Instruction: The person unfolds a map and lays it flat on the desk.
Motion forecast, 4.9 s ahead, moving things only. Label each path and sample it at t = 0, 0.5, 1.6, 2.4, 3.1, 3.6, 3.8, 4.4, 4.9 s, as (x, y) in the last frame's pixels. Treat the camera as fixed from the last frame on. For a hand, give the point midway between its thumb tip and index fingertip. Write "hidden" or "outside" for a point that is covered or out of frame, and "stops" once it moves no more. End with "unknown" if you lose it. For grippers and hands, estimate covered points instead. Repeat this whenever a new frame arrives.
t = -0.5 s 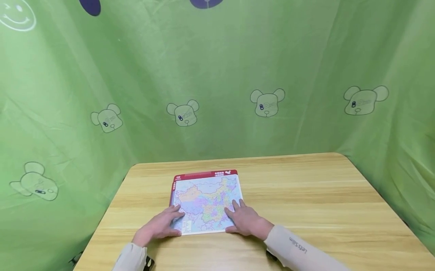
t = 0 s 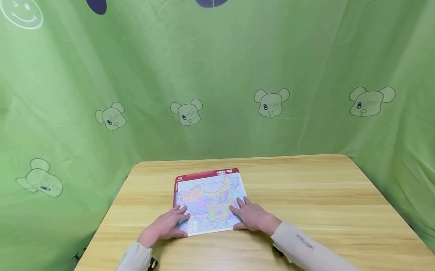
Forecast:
colorful map with red border: (211, 200) (212, 200) (213, 200) (216, 201) (218, 202) stops
left hand: (200, 223) (203, 225) (210, 231) (218, 233) (223, 227) (210, 211) (211, 212) unknown
right hand: (242, 216) (244, 214) (247, 207) (250, 203) (249, 202) (247, 217) (249, 216) (251, 211) (252, 208)

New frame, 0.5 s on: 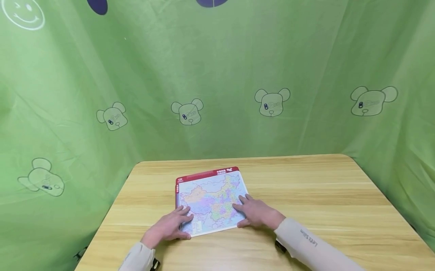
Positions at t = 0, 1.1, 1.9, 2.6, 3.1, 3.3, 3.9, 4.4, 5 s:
colorful map with red border: (212, 199) (214, 200) (217, 201) (219, 202) stops
left hand: (203, 225) (210, 230) (218, 233) (223, 227) (211, 211) (212, 211) unknown
right hand: (245, 214) (248, 207) (250, 203) (250, 202) (248, 217) (249, 216) (252, 211) (252, 207) (252, 205)

